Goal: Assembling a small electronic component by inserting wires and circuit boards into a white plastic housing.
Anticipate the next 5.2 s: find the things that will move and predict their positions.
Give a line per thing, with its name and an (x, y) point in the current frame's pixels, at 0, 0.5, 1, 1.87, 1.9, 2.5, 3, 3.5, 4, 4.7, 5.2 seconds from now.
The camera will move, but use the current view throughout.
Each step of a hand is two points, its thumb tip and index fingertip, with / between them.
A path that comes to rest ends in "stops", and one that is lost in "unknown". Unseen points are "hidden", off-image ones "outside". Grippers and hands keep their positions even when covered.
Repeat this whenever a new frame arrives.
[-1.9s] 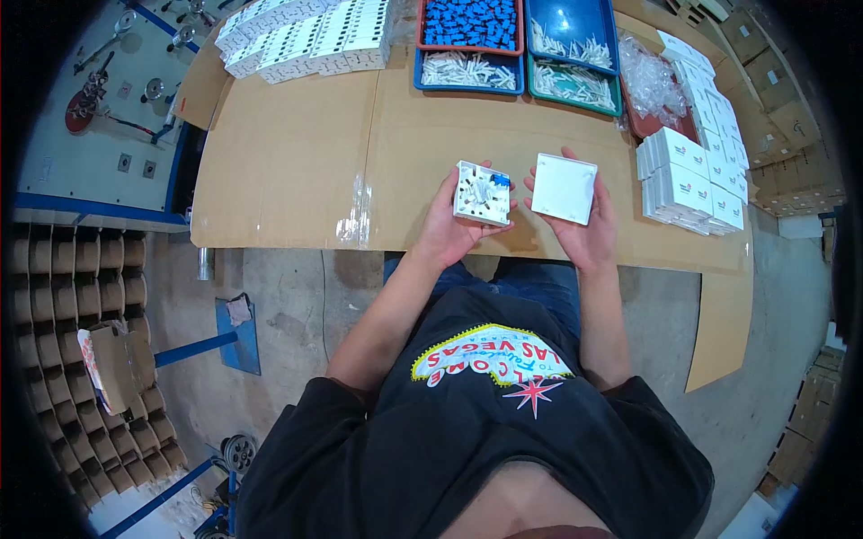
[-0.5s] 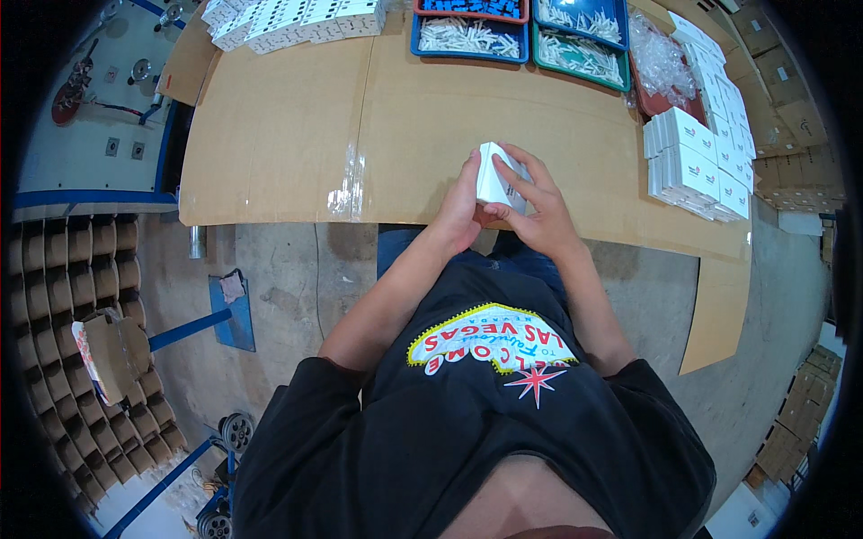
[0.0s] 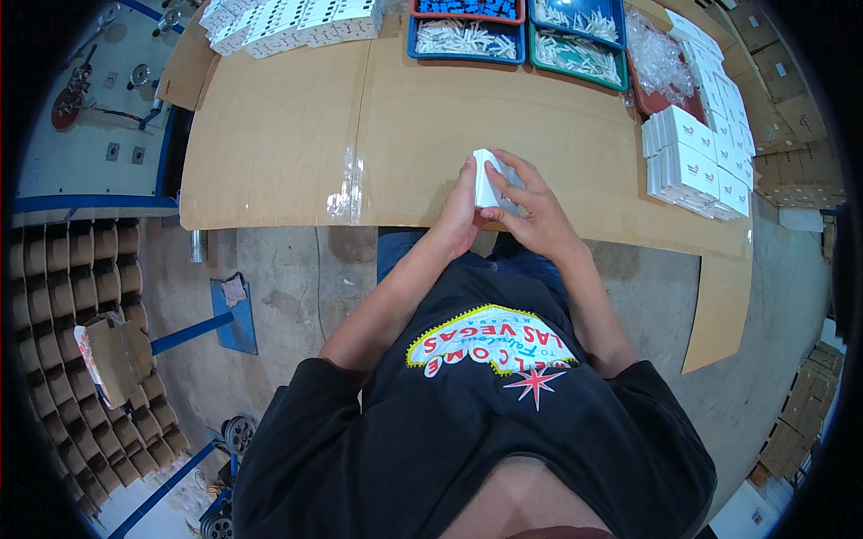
white plastic housing base with blue connector: (481, 181) (497, 173) (521, 206) (501, 154) (501, 156) (502, 173) (496, 171) (517, 178) (477, 95) outside outside
white square housing cover: (494, 182) (515, 177) (529, 206) (498, 168) (498, 171) (504, 185) (495, 186) (525, 180) (479, 94) outside outside
left hand: (468, 156)/(497, 164) (499, 165)/(513, 163) (526, 209)/(534, 200) (493, 172)/(483, 150) (495, 176)/(486, 155) (489, 190)/(486, 163) (488, 173)/(485, 160) (460, 162)/(464, 154) (357, 148)/(349, 127) (377, 146)/(348, 126) (378, 146)/(348, 126)
right hand: (489, 214)/(483, 169) (503, 206)/(506, 155) (521, 197)/(523, 182) (504, 190)/(508, 160) (505, 192)/(509, 161) (512, 197)/(520, 165) (503, 180)/(519, 157) (508, 183)/(504, 161) (488, 98)/(497, 87) outside outside

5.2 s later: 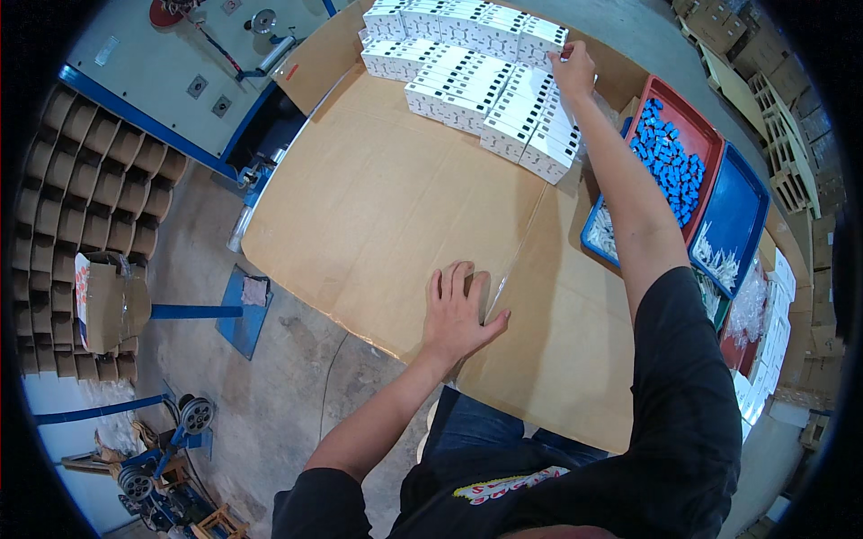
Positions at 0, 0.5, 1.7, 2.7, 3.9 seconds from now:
white plastic housing base: hidden hidden hidden (739, 420) (601, 431)
white square housing cover: (737, 392) (737, 392) (737, 392) (738, 425) (606, 440)
left hand: (504, 313)/(484, 274) (504, 312)/(485, 274) (474, 277)/(466, 258) (527, 308)/(525, 285) (607, 415)/(614, 410)
right hand: (550, 53)/(564, 50) (562, 69)/(576, 65) (705, 413)/(708, 410) (713, 428)/(752, 429) (581, 455)/(617, 422)

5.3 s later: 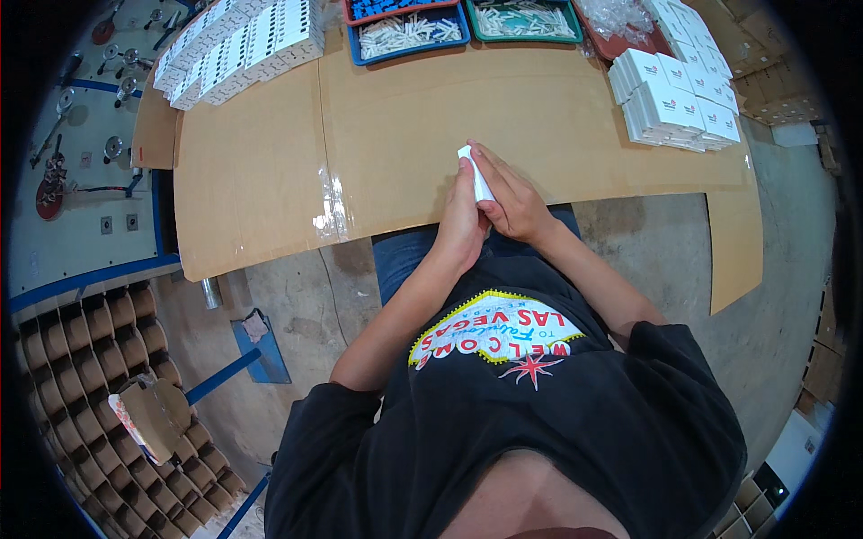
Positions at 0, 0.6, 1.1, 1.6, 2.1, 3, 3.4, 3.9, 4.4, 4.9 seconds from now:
white plastic housing base: (471, 174) (471, 181) (462, 164) (487, 172) (473, 177) (486, 177) (490, 179) (489, 178) (458, 162) (458, 163)
white square housing cover: (480, 175) (481, 181) (471, 160) (500, 169) (483, 175) (491, 170) (495, 172) (495, 170) (462, 153) (466, 155)
left hand: (461, 158)/(485, 160) (456, 159)/(484, 153) (479, 192)/(464, 140) (502, 207)/(463, 141) (476, 173)/(464, 134) (445, 151)/(497, 172) (448, 154)/(503, 182) (447, 152)/(499, 180) (438, 152)/(467, 156) (471, 169)/(445, 142)
right hand: (479, 203)/(476, 152) (491, 171)/(476, 151) (507, 155)/(512, 181) (502, 161)/(493, 154) (505, 164)/(495, 140) (477, 195)/(477, 156) (483, 190)/(480, 163) (481, 185)/(479, 160) (481, 180)/(473, 151) (488, 172)/(476, 148)

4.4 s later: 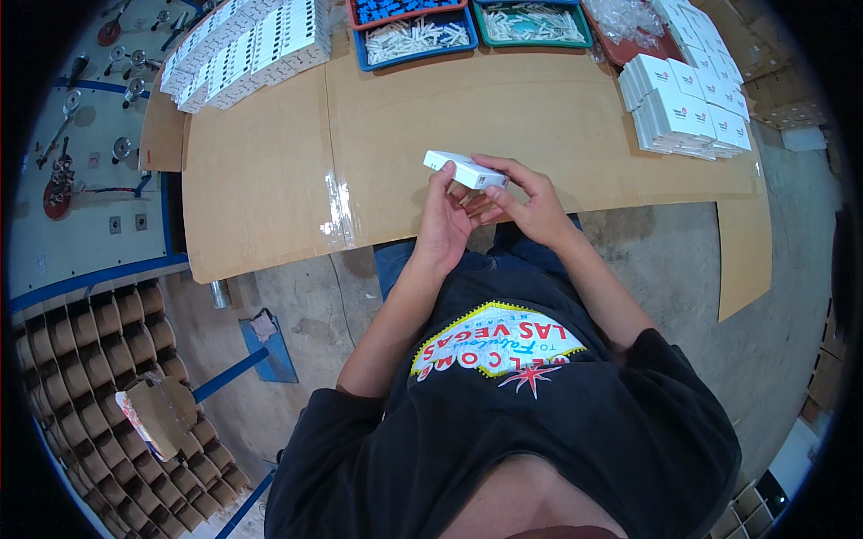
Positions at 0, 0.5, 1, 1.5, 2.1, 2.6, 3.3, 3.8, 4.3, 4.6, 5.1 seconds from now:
white plastic housing base: (464, 172) (464, 173) (487, 170) (491, 182) (482, 181) (477, 187) (475, 179) stops
white square housing cover: (468, 164) (472, 166) (499, 169) (502, 182) (492, 181) (487, 185) (486, 177) (486, 177) (491, 170) stops
left hand: (444, 163)/(474, 165) (477, 180)/(452, 151) (507, 213)/(466, 141) (479, 164)/(508, 167) (474, 168)/(496, 166) (471, 173)/(493, 172) (475, 172)/(458, 143) (482, 181)/(460, 142) (486, 192)/(467, 140) (484, 196)/(463, 140) (479, 196)/(464, 147)
right hand: (488, 191)/(480, 161) (494, 183)/(482, 158) (499, 198)/(494, 148) (493, 212)/(495, 151) (494, 211)/(488, 153) (493, 211)/(484, 161) (482, 202)/(481, 142) (491, 188)/(481, 147) (482, 177)/(478, 139) (479, 177)/(479, 138) (490, 182)/(476, 143)

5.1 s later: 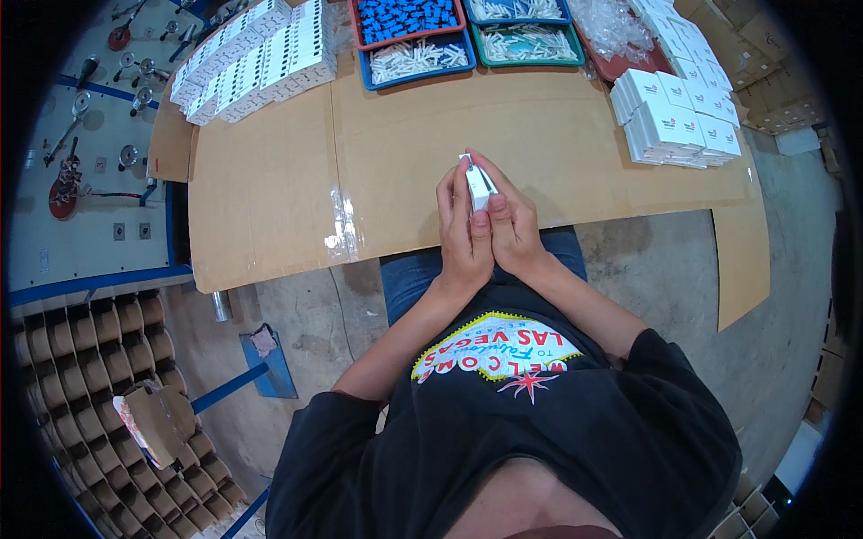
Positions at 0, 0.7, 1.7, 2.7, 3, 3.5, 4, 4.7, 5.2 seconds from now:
white plastic housing base: (476, 187) (457, 199) (440, 198) (433, 176) (435, 165) stops
white square housing cover: (485, 183) (466, 192) (476, 194) (503, 159) (511, 153) (516, 151) stops
small clear plastic bag: hidden hidden hidden hidden hidden hidden hidden (629, 17) (531, 172)
left hand: (477, 207)/(464, 162) (474, 234)/(446, 159) (427, 209)/(430, 158) (462, 194)/(408, 163) (469, 182)/(408, 155) (469, 184)/(411, 157) (466, 190)/(406, 158) (455, 191)/(404, 165) (523, 154)/(520, 145)
right hand: (488, 194)/(475, 158) (456, 187)/(448, 173) (481, 178)/(462, 168) (509, 170)/(516, 147) (510, 168)/(521, 149) (518, 166)/(528, 148) (619, 30)/(624, 34) (631, 5)/(632, 7) (537, 157)/(527, 117)

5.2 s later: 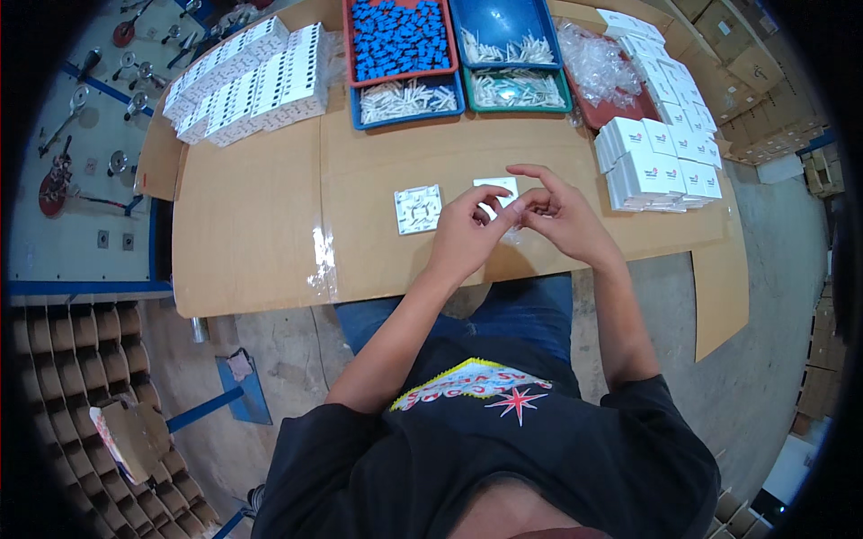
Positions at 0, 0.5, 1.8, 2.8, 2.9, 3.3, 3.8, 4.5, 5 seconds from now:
small clear plastic bag: (512, 226) (458, 221) (454, 217) (463, 210) (465, 208) (450, 229) (450, 216) (451, 240) (450, 247)
left hand: (506, 208)/(504, 198) (441, 206)/(445, 206) (423, 207)/(412, 201) (456, 230)/(449, 229) (459, 232)/(452, 230) (444, 220)/(453, 220) (429, 218)/(429, 205) (465, 248)/(453, 219) (463, 251)/(458, 225)
right hand: (520, 213)/(513, 171) (492, 212)/(486, 199) (464, 230)/(463, 232) (470, 221)/(476, 214) (475, 216)/(478, 208) (465, 231)/(461, 220) (467, 222)/(465, 221) (469, 224)/(467, 225) (464, 226)/(441, 225)

